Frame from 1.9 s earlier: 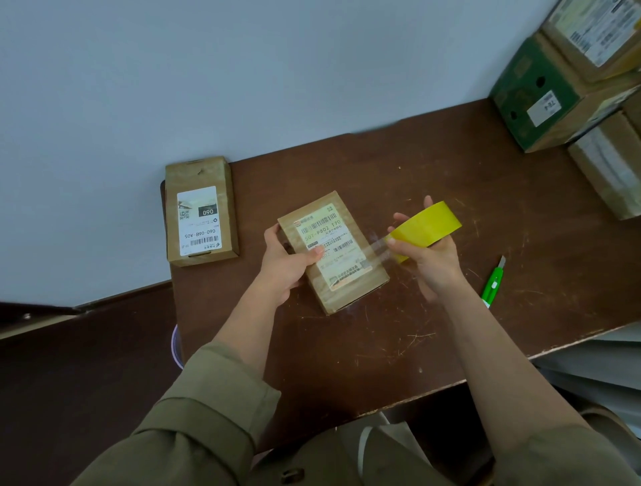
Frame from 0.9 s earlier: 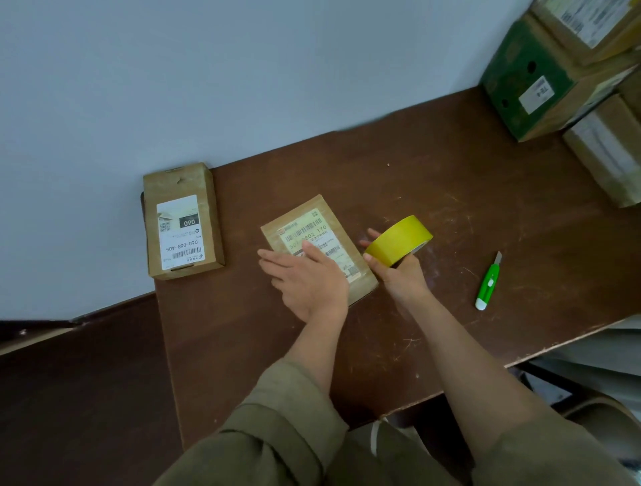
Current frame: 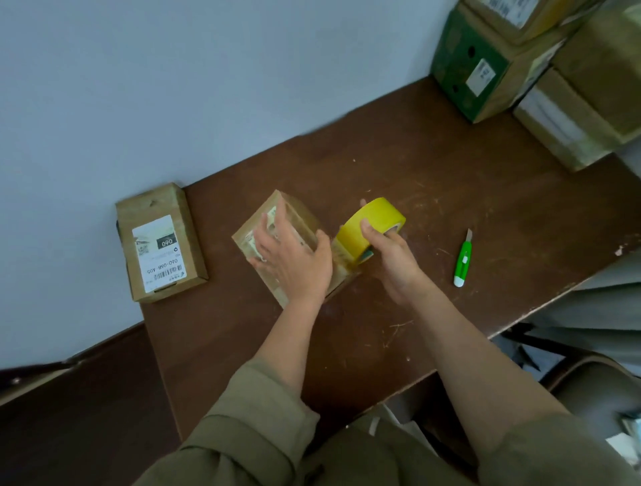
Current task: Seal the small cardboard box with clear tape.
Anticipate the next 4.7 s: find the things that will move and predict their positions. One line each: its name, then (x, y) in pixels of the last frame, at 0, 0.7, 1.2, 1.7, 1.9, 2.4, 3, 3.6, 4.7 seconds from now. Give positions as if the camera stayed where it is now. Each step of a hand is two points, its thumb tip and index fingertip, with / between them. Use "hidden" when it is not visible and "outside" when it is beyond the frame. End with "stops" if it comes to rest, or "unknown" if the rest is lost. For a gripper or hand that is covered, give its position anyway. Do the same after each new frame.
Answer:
small taped cardboard box: (294, 248) (301, 277) (303, 276) (302, 276) (302, 275) (293, 270) (292, 267) (286, 282) (289, 282)
yellowish roll of clear tape: (371, 228) (401, 219) (394, 205) (385, 212) (379, 220) (368, 238) (371, 237) (329, 267) (388, 211)
left hand: (319, 232)/(281, 202) (283, 260)/(249, 251) (281, 261)/(249, 254) (282, 259)/(249, 252) (282, 260)/(251, 251) (315, 252)/(275, 236) (319, 253)/(271, 217) (266, 265)/(219, 253) (264, 267)/(220, 250)
right hand: (353, 222)/(352, 204) (361, 222)/(392, 175) (351, 240)/(394, 171) (348, 241)/(387, 182) (343, 250)/(368, 207) (335, 262)/(352, 251) (341, 245)/(351, 221) (296, 278)/(318, 216) (346, 235)/(371, 225)

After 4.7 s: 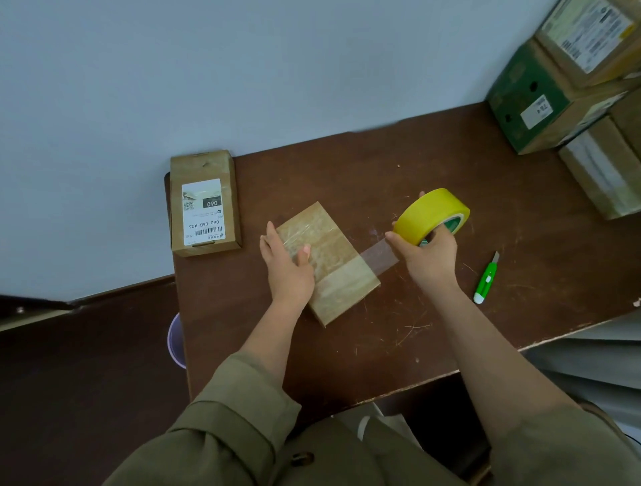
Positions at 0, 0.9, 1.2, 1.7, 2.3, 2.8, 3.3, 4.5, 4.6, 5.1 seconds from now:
small taped cardboard box: (324, 264) (325, 263) (323, 264) (326, 262) (327, 262) (327, 262) (325, 256) (333, 261) (336, 259) (343, 254)
yellowish roll of clear tape: (431, 217) (434, 213) (432, 218) (449, 192) (435, 206) (419, 221) (397, 237) (395, 225) stops
left hand: (304, 245)/(267, 220) (306, 245)/(277, 224) (306, 245)/(277, 224) (308, 244)/(278, 225) (309, 243)/(278, 224) (309, 244)/(278, 222) (348, 243)/(305, 225) (355, 269)/(346, 250) (365, 283)/(346, 250) (399, 266)/(374, 212)
right hand: (387, 231)/(410, 228) (385, 227)/(403, 220) (378, 231)/(406, 191) (388, 211)/(417, 174) (391, 221)/(407, 219) (379, 235)/(396, 244) (360, 255)/(379, 262) (379, 230)/(372, 223) (376, 231)/(369, 225) (389, 229)/(380, 217)

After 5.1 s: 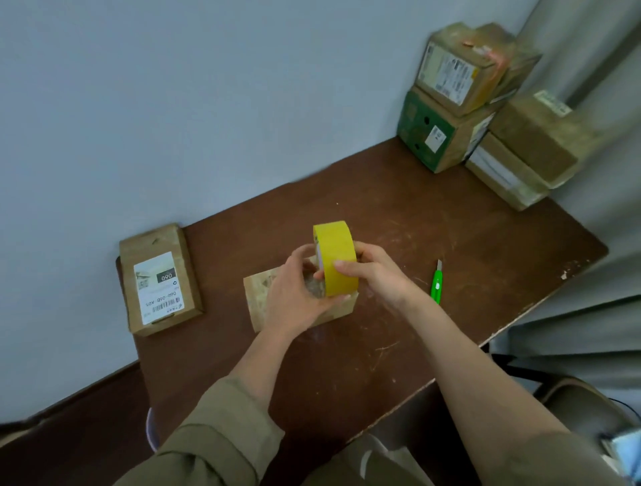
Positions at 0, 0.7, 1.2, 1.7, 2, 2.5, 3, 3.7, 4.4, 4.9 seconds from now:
yellowish roll of clear tape: (335, 258) (336, 260) (335, 261) (340, 242) (340, 237) (322, 225) (311, 227) (321, 225) (319, 224) (308, 220)
green utility knife: (437, 284) (436, 284) (386, 237) (355, 212) (358, 211) (328, 194) (386, 225) (378, 291) (397, 259) (375, 280)
left hand: (349, 295)/(318, 252) (347, 293)/(338, 286) (351, 296)/(342, 289) (344, 291)/(323, 241) (344, 286)/(310, 247) (342, 261)/(314, 238) (329, 263)/(328, 250) (339, 260)/(333, 245) (331, 255)/(328, 244) (321, 250)/(317, 238)
right hand: (328, 265)/(320, 256) (427, 295)/(440, 285) (379, 238)/(372, 240) (350, 219)/(343, 227) (350, 218)/(345, 227) (327, 203)/(324, 214) (388, 233)/(388, 224) (373, 285)/(370, 282) (397, 256)/(393, 250) (375, 287)/(391, 268)

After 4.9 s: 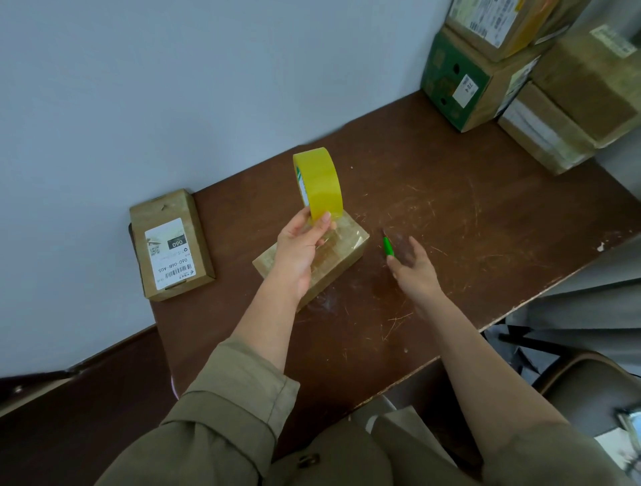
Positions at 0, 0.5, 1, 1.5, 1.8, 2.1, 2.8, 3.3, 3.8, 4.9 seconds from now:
small taped cardboard box: (311, 259) (311, 259) (311, 259) (311, 259) (311, 259) (311, 259) (300, 254) (325, 249) (324, 249) (317, 247)
yellowish roll of clear tape: (317, 184) (356, 182) (219, 243) (219, 297) (229, 296) (235, 307) stops
green utility knife: (389, 248) (380, 271) stops
left hand: (331, 217)/(327, 204) (341, 226)/(344, 199) (231, 298)/(224, 292) (238, 341)/(238, 335) (240, 337)/(242, 343) (241, 337)/(221, 356) (240, 241)/(237, 239) (292, 230)/(265, 219) (296, 236)/(273, 223) (266, 222)/(273, 231)
right hand: (388, 255)/(406, 236) (353, 162)/(343, 176) (217, 275)/(212, 254) (221, 325)/(212, 309) (232, 326)/(221, 310) (239, 345)/(233, 325) (317, 214)/(319, 197) (346, 257)/(370, 232) (347, 266)/(364, 237) (342, 191)/(346, 214)

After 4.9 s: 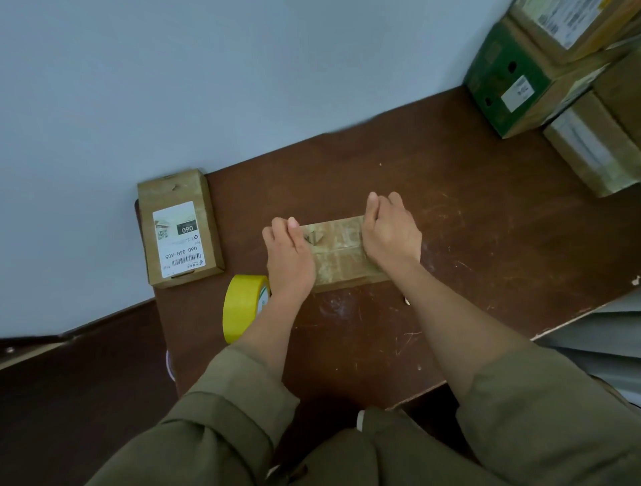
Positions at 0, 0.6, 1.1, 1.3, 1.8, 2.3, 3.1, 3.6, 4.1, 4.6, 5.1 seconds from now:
small taped cardboard box: (340, 253) (338, 255) (338, 254) (340, 254) (345, 249) (349, 255) stops
yellowish roll of clear tape: (245, 308) (245, 308) (245, 308) (245, 308) (245, 308) (245, 308) (245, 308) (245, 308) (247, 310) (238, 319) (244, 246)
left hand: (287, 220)/(293, 229) (288, 222)/(297, 243) (287, 224)/(296, 244) (288, 224)/(296, 244) (282, 224)/(293, 241) (321, 225)/(312, 224) (325, 233)/(326, 239) (218, 231)/(230, 214) (253, 348)/(248, 331) (257, 346)/(241, 339) (238, 301)/(238, 295)
right hand: (374, 195)/(373, 219) (359, 205)/(365, 220) (358, 188)/(366, 215) (363, 181)/(369, 221) (427, 217)/(416, 229) (375, 236)/(379, 228) (392, 231)/(391, 216) (355, 225)/(339, 223) (240, 334)/(249, 312) (216, 357)/(229, 345) (215, 261)/(210, 235)

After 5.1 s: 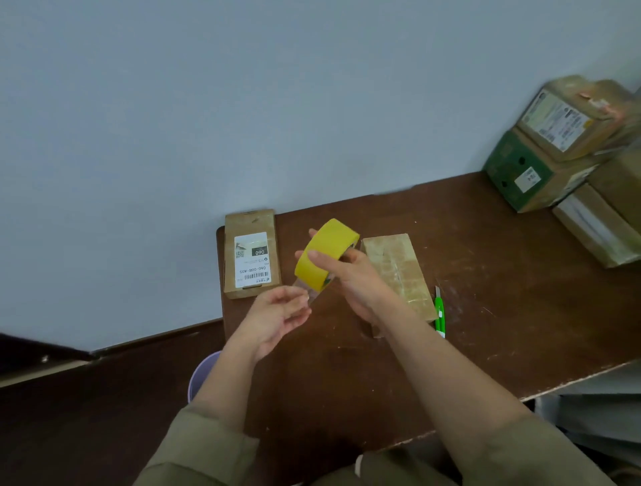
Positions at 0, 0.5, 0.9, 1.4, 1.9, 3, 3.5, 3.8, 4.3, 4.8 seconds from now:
small taped cardboard box: (397, 280) (397, 280) (397, 280) (397, 280) (397, 280) (390, 282) (390, 282) (390, 283) (384, 288) (375, 292)
yellowish roll of clear tape: (327, 255) (448, 235) (506, 250) (501, 270) (489, 276) (479, 282) (480, 282) (479, 285) (478, 284) (468, 297)
left hand: (306, 304)/(306, 298) (386, 241)/(380, 245) (376, 249)/(377, 253) (381, 294)/(383, 278) (377, 298)/(383, 286) (390, 304)/(382, 279) (388, 305)/(382, 279) (388, 305)/(383, 279) (359, 279)/(365, 286) (404, 316)/(359, 287)
right hand: (307, 261)/(306, 243) (426, 224)/(432, 221) (455, 251)/(472, 240) (455, 265)/(473, 259) (446, 270)/(457, 267) (437, 277)/(461, 261) (436, 278)/(466, 261) (437, 280)/(469, 262) (438, 281)/(458, 277) (426, 293)/(445, 286)

